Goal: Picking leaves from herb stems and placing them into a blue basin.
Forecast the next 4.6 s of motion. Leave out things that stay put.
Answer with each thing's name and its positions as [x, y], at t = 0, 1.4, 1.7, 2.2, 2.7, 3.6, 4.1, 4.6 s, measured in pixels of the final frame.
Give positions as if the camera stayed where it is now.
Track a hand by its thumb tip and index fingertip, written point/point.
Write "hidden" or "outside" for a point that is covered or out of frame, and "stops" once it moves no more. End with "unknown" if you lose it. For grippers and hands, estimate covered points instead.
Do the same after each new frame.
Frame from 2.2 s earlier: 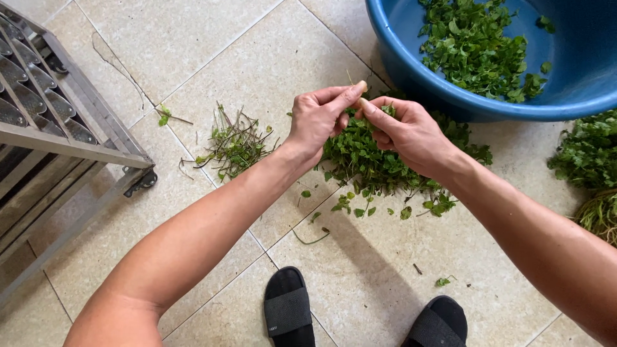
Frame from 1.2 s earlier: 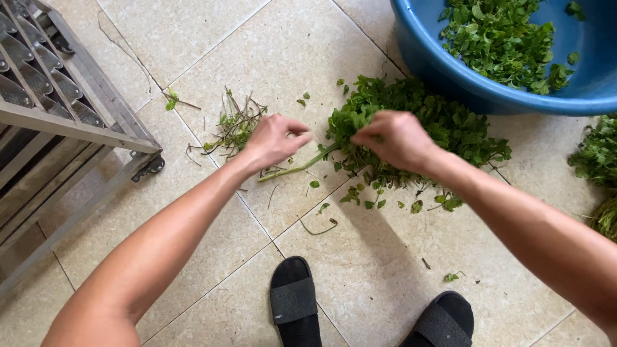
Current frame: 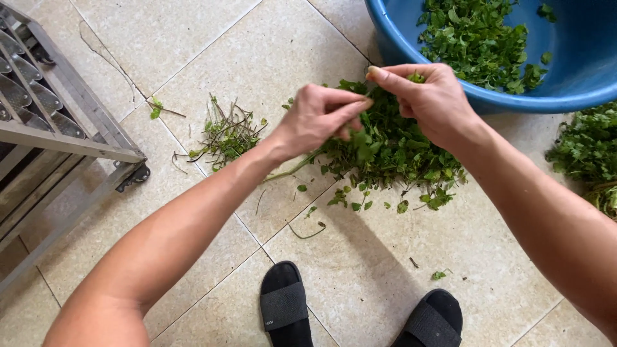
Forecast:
herb sprig with curved brown stem: [364, 138] [354, 138] [391, 138] [394, 121] [383, 112] [302, 72] [353, 60] [354, 79]
handful of plucked herb leaves: hidden hidden hidden hidden hidden [436, 142] [414, 131] [392, 121]
left hand: [364, 116]/[365, 104] [356, 120]/[352, 109] [352, 156]/[342, 141] [362, 132]/[359, 88] [373, 89]/[373, 98] [308, 45]/[315, 61] [354, 46]/[362, 43] [353, 73]/[358, 66]
right hand: [381, 72]/[373, 78] [360, 127]/[364, 128] [388, 107]/[383, 118] [403, 93]/[395, 107] [385, 100]/[375, 119] [426, 102]/[412, 125] [343, 99]/[332, 102] [377, 79]/[359, 97]

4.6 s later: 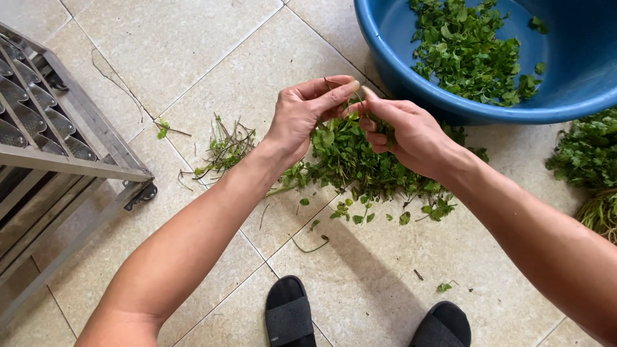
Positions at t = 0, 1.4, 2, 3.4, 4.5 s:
herb sprig with curved brown stem: [345, 98] [335, 97] [343, 80] [169, 90] [169, 90]
herb sprig with pale stem and broad leaves: hidden hidden hidden [348, 149] [356, 131]
handful of plucked herb leaves: [386, 135] [364, 143] hidden hidden hidden
left hand: [347, 91]/[351, 84] [334, 69]/[328, 79] [332, 63]/[330, 69] [351, 122]/[353, 124] [353, 114]/[354, 118]
right hand: [369, 96]/[353, 114] [346, 109]/[327, 112] [350, 116]/[344, 123] [357, 137]/[353, 143] [364, 117]/[364, 128]

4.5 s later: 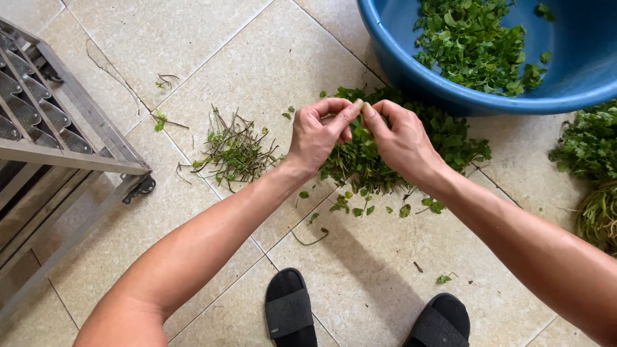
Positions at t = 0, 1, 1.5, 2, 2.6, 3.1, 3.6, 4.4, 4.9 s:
herb sprig with pale stem and broad leaves: [358, 123] [359, 118] [346, 112] [358, 108] [351, 95] hidden hidden hidden hidden
herb sprig with reddish stem: hidden hidden hidden hidden hidden [297, 160] [327, 131] [352, 116] [355, 117]
left hand: [356, 105]/[356, 109] [355, 104]/[350, 86] [354, 96]/[345, 80] [356, 90]/[351, 72] [343, 84]/[337, 75] [287, 154]/[292, 150] [323, 129]/[325, 127] [352, 106]/[351, 111] [354, 99]/[357, 105]
right hand: [367, 108]/[367, 120] [365, 113]/[368, 119] [354, 119]/[356, 117] [368, 100]/[365, 112] [364, 103]/[357, 113] [368, 128]/[359, 136] [363, 126]/[354, 130] [363, 111]/[354, 115] [364, 112]/[360, 118]

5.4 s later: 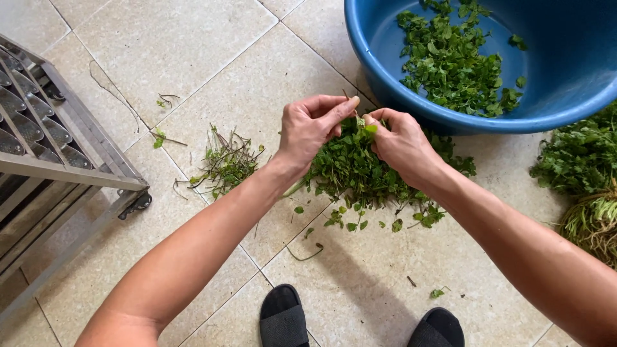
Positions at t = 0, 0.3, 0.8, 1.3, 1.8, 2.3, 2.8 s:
herb sprig with reddish stem: [359, 118] [353, 120] [356, 117] [348, 109] hidden hidden hidden
herb sprig with yellow-green leaves: hidden hidden hidden hidden hidden [305, 155] [346, 118]
left hand: [352, 104]/[351, 103] [347, 107]/[344, 106] [348, 102]/[348, 101] [344, 100]/[343, 100] [244, 145]/[237, 135] [306, 161]/[305, 162] [340, 128]/[347, 124]
right hand: [364, 116]/[359, 126] [372, 105]/[367, 96] [368, 111]/[362, 121] [359, 119]/[351, 130] [379, 128]/[377, 139] [362, 144]/[354, 153] [365, 115]/[353, 119]

